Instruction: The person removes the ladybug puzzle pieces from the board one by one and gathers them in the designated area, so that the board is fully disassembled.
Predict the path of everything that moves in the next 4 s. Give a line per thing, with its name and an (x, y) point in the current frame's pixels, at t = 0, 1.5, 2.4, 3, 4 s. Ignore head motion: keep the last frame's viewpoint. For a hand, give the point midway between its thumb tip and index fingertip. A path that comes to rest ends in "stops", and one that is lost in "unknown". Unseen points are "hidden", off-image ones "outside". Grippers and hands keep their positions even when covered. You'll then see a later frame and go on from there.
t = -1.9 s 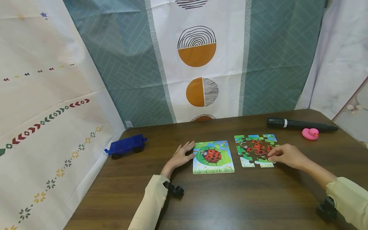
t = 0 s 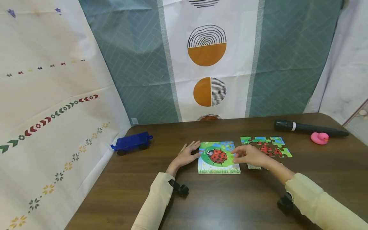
green and white corner puzzle piece: (232, 166) (232, 166) (249, 153) (287, 157) (291, 164)
right hand: (230, 159) (228, 161) (249, 149) (289, 154) (293, 161)

